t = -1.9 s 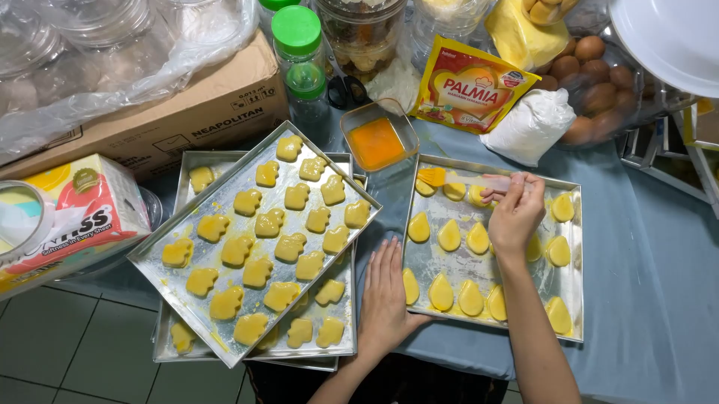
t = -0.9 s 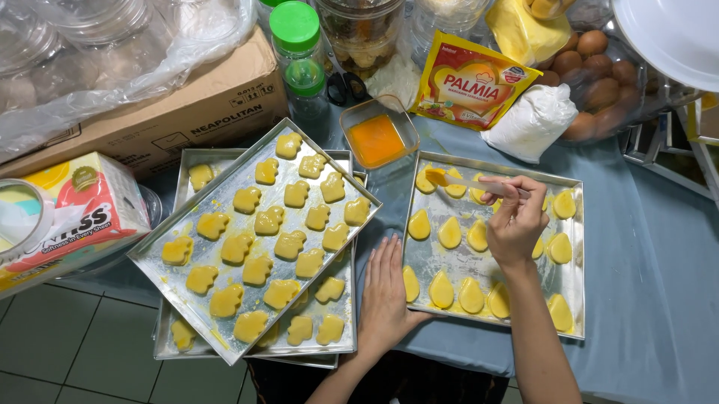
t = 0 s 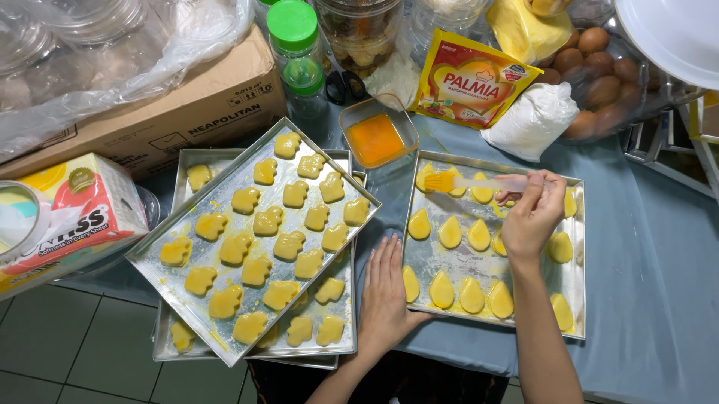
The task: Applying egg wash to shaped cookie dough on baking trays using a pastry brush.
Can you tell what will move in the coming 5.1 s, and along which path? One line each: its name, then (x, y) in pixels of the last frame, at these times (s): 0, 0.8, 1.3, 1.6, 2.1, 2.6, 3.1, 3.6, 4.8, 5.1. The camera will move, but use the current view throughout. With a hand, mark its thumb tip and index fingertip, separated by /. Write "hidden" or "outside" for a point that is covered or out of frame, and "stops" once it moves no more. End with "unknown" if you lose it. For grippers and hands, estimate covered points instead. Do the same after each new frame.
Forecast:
pastry brush with yellow bristles and clear handle: (476, 183) (477, 174) (419, 146) (411, 157) (447, 158) (462, 225) (452, 234) (448, 235) (441, 241) (455, 230)
left hand: (443, 315)/(399, 242) (444, 314)/(399, 243) (441, 316)/(399, 243) (442, 315)/(399, 243) (441, 313)/(398, 243) (434, 300)/(397, 254) stops
right hand: (539, 174)/(531, 180) (534, 172)/(525, 175) (460, 146)/(450, 146) (445, 160)/(437, 160) (507, 160)/(492, 160) (509, 182)/(496, 196) (494, 192)/(482, 205) (495, 191)/(478, 205) (485, 193)/(468, 206) (508, 187)/(488, 197)

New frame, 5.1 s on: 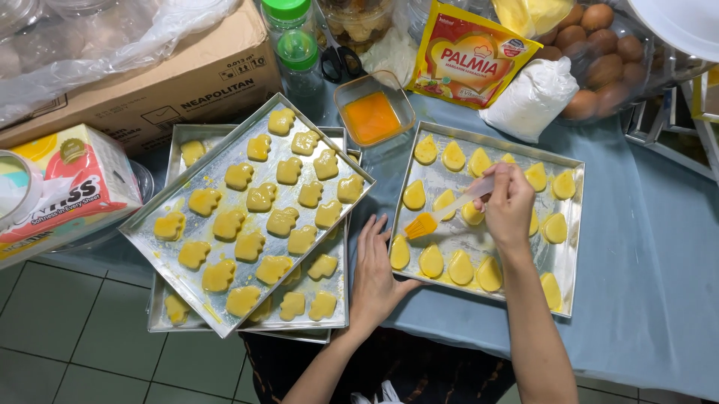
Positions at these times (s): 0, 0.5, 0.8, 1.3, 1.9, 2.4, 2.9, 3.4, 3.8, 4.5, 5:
pastry brush with yellow bristles and clear handle: (451, 208) (421, 119) (395, 129) (415, 137) (451, 201) (449, 206) (443, 212) (442, 214) (446, 209) (462, 152) (400, 126)
right hand: (505, 164)/(484, 175) (484, 127)/(459, 125) (429, 135)/(413, 138) (466, 154)/(439, 146) (504, 155)/(480, 168) (503, 159)/(480, 171) (489, 162)/(468, 177) (486, 162)/(462, 178) (495, 159)/(471, 174) (537, 136)/(511, 138) (439, 133)/(418, 132)

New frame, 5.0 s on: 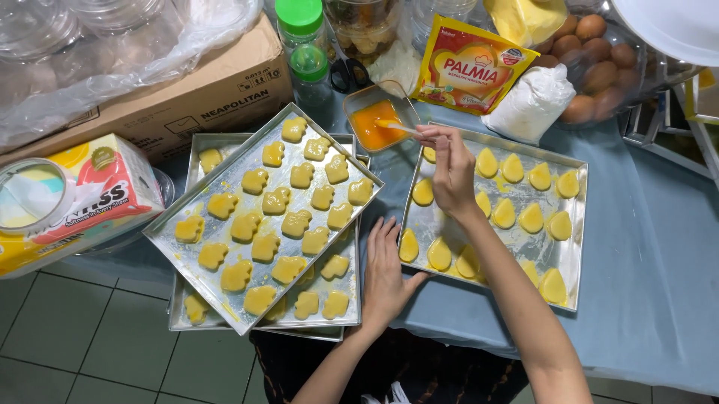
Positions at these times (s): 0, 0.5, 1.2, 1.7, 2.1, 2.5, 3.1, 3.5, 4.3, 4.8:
pastry brush with yellow bristles and clear handle: (407, 130) (417, 143) (468, 149) (467, 226) (472, 218) (475, 218) (481, 213) (477, 212) (446, 138) (404, 133)
right hand: (444, 135)/(424, 136) (458, 160)/(438, 157) (542, 145)/(516, 142) (495, 173)/(483, 187) (509, 171)/(492, 181) (514, 171)/(496, 181) (526, 165)/(511, 176) (523, 164)/(509, 176) (522, 139)/(496, 136) (455, 138)/(434, 140)

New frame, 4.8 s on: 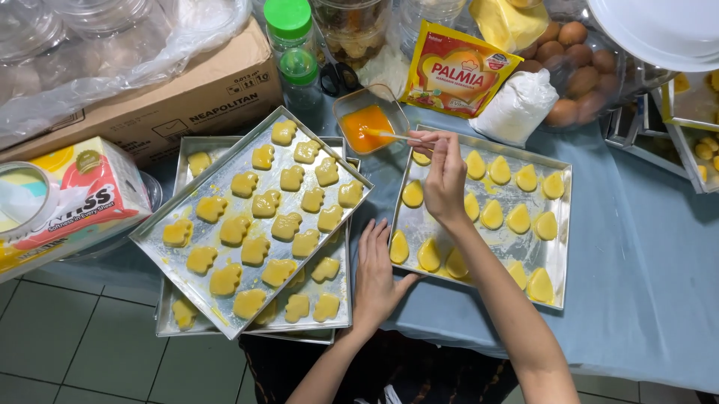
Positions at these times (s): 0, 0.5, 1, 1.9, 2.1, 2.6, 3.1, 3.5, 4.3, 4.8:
pastry brush with yellow bristles and clear handle: (393, 136) (418, 144) (455, 152) (485, 184) (493, 183) (482, 192) (477, 188) (479, 190) (487, 190) (489, 188)
right hand: (443, 140)/(423, 142) (464, 162)/(443, 161) (525, 149)/(502, 147) (545, 157)/(526, 167) (554, 160)/(535, 168) (539, 160)/(520, 171) (533, 160)/(515, 169) (535, 159)/(517, 170) (547, 158)/(527, 167) (549, 160)/(529, 169)

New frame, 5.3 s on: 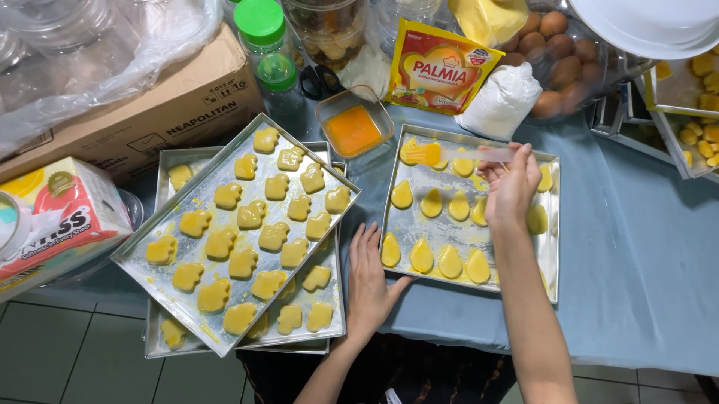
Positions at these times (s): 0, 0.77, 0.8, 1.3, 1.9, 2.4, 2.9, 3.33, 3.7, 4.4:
pastry brush with yellow bristles and clear handle: (465, 154) (387, 139) (391, 141) (450, 135) (489, 151) (478, 160) (486, 155) (485, 153) (486, 155) (485, 159)
right hand: (527, 145)/(508, 149) (439, 156)/(422, 154) (443, 158)/(425, 157) (517, 136)/(498, 136) (555, 147)/(537, 152) (543, 148)/(524, 154) (551, 149)/(531, 152) stops

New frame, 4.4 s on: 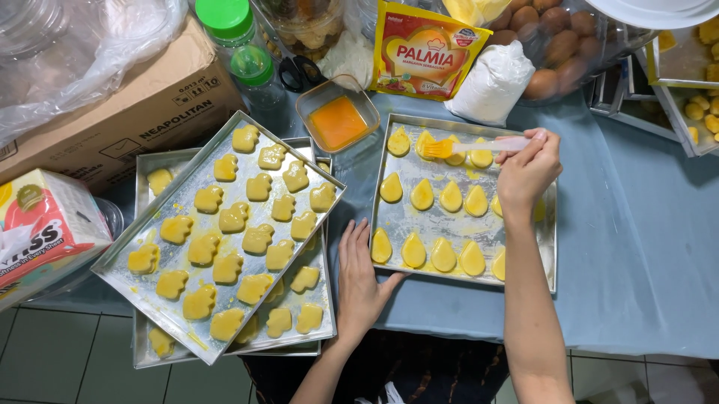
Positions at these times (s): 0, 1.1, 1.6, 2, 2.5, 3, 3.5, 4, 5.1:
pastry brush with yellow bristles and clear handle: (476, 147) (472, 138) (485, 139) (489, 138) (470, 140) (474, 139) (485, 132) (470, 137) (471, 140)

